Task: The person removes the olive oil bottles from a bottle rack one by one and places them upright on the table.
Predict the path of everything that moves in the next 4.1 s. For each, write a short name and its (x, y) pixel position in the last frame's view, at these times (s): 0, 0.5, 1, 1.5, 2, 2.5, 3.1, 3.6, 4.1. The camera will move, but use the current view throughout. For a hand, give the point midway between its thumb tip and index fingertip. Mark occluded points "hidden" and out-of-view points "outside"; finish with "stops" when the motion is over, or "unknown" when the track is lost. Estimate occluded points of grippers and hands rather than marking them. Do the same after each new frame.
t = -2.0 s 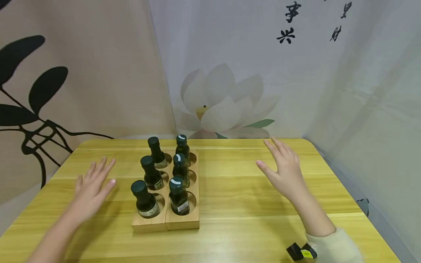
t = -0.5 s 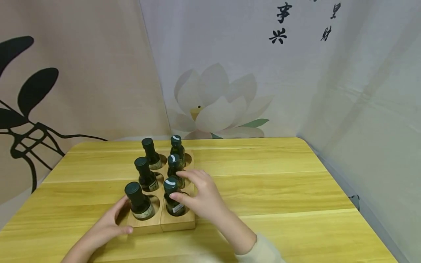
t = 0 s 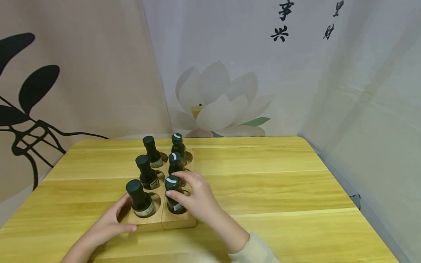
square green olive oil bottle: (174, 196) (175, 195) (179, 185) (193, 170) (208, 149) (213, 140) (214, 148) (214, 154) (214, 156)
right hand: (165, 183) (165, 183) (170, 172) (186, 156) (202, 133) (208, 123) (209, 133) (209, 141) (209, 142)

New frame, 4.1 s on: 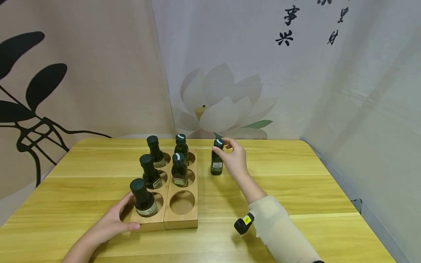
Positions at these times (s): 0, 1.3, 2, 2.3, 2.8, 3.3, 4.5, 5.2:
square green olive oil bottle: (180, 170) (180, 170) (180, 170) (180, 170) (182, 164) (191, 152) (239, 137) (242, 142)
right hand: (213, 143) (175, 157) (172, 158) (172, 158) (176, 148) (186, 133) (238, 116) (241, 124)

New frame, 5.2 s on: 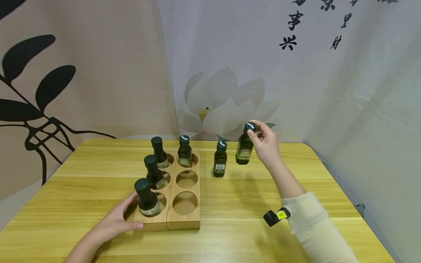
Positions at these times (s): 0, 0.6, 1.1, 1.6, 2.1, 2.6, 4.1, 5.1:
square green olive oil bottle: (245, 144) (239, 155) (238, 158) stops
square green olive oil bottle: (185, 151) (185, 151) (185, 151) (185, 151) (185, 151) (185, 151) (188, 145) (224, 122)
right hand: (244, 126) (238, 140) (237, 144) (234, 135) (205, 130) (181, 137) (181, 129) (221, 102)

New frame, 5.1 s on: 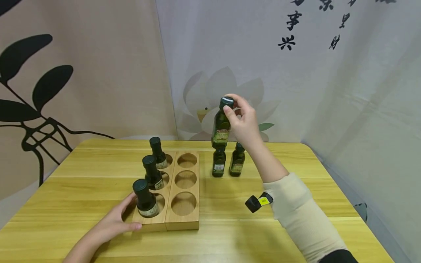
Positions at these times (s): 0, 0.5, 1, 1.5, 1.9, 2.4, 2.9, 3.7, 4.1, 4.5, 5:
square green olive oil bottle: (222, 123) (250, 122) (267, 125) (265, 138) (260, 149) (258, 158) stops
right hand: (220, 102) (249, 100) (268, 104) (265, 120) (260, 134) (257, 143) (256, 144) (249, 142) (222, 145) (189, 159) (155, 178)

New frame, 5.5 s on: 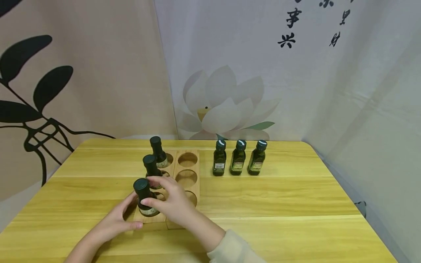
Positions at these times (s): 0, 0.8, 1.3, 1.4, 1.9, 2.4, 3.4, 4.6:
round dark olive oil bottle: (145, 197) (145, 198) (146, 194) (147, 191) (154, 176) (172, 164) (219, 152) (220, 178)
right hand: (141, 189) (138, 188) (139, 180) (139, 177) (147, 162) (167, 149) (217, 138) (218, 166)

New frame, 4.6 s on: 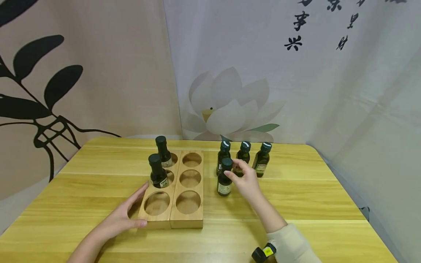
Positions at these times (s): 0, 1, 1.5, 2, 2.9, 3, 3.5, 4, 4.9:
round dark olive oil bottle: (158, 172) (158, 172) (158, 172) (158, 172) (159, 171) (158, 171) (161, 169) (165, 159) (203, 149)
right hand: (222, 166) (216, 154) (180, 156) (161, 159) (150, 161) (151, 161) (153, 153) (156, 144) (192, 127)

